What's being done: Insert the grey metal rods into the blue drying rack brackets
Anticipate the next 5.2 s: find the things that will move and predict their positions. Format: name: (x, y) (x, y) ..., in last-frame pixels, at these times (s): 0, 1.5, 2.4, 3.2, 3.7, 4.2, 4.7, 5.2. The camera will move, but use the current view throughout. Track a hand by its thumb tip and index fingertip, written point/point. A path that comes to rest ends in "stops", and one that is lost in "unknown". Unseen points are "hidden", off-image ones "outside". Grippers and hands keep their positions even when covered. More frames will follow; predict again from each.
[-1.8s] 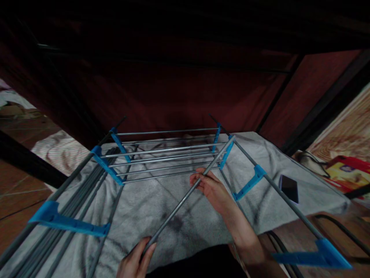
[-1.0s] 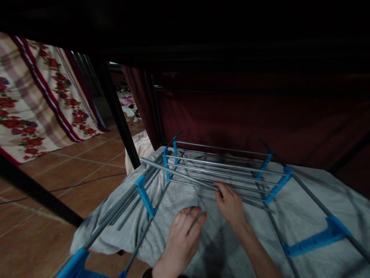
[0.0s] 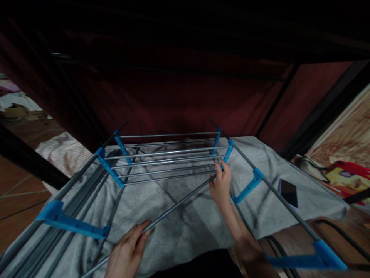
grey metal rod: (180, 202) (172, 204) (168, 205) (179, 213) (177, 211) (187, 205) (190, 207) (194, 210)
left hand: (148, 234)/(150, 224) (125, 223)/(134, 217) (126, 211)/(128, 211) (140, 225)/(145, 223) (128, 239)/(138, 228) (124, 246)/(129, 235) (139, 256)/(140, 249) (141, 270)/(142, 268)
right hand: (214, 179)/(216, 164) (224, 185)/(224, 185) (224, 198)/(222, 192) (217, 197)/(218, 195) (215, 192)/(216, 191) (217, 186)/(217, 183) (210, 188)/(210, 186) (215, 185)/(216, 183)

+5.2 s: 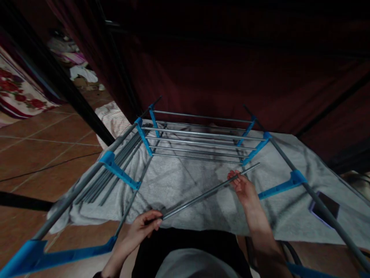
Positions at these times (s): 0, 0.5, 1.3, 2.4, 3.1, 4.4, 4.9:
grey metal rod: (211, 191) (200, 191) (200, 189) (202, 186) (199, 186) (201, 185) (194, 188)
left hand: (162, 220)/(162, 219) (148, 198)/(154, 204) (133, 194)/(147, 199) (142, 194)/(146, 191) (142, 191)/(147, 188) (159, 200)/(158, 196) (177, 195)/(181, 191)
right hand: (236, 174)/(237, 173) (233, 177)/(234, 177) (235, 181)/(236, 178) (235, 180)/(237, 179) (234, 182)/(235, 180) (233, 178)/(236, 180) (223, 182)/(225, 182)

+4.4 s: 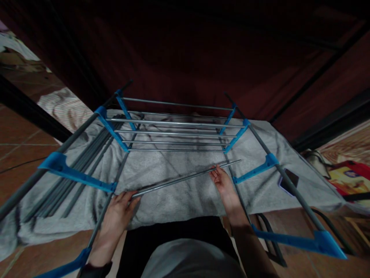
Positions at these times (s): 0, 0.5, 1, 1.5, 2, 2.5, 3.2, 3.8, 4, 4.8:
grey metal rod: (185, 178) (177, 181) (165, 183) (168, 180) (185, 169) (205, 136) (171, 175) (173, 170) (173, 167) (182, 162)
left hand: (139, 200)/(138, 196) (159, 191)/(162, 187) (170, 186)/(174, 185) (177, 184)/(179, 183) (176, 180)/(178, 174) (175, 178)/(176, 165) (168, 187)/(174, 180) (158, 175)/(165, 170) (156, 172)/(164, 167) (161, 165)/(167, 161)
right hand: (216, 166)/(218, 168) (206, 172)/(208, 171) (198, 178)/(198, 175) (189, 180)/(189, 177) (193, 165)/(192, 162) (200, 141)/(199, 133) (175, 179)/(166, 175) (185, 178)/(183, 174) (197, 173)/(198, 171) (207, 161)/(207, 162)

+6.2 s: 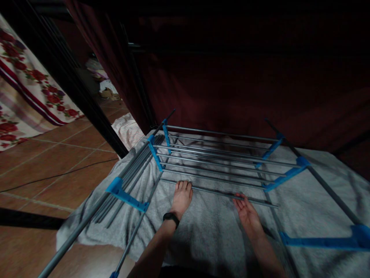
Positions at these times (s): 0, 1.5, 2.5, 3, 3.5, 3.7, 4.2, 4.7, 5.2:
left hand: (190, 189)/(192, 185) (187, 191)/(192, 187) (194, 196)/(199, 194) (195, 196)/(199, 194) stops
right hand: (245, 198)/(243, 196) (249, 195)/(248, 193) (251, 203)/(252, 203) (250, 204)/(252, 202) (251, 202)/(251, 203) (250, 204)/(252, 204) (251, 204)/(253, 204) stops

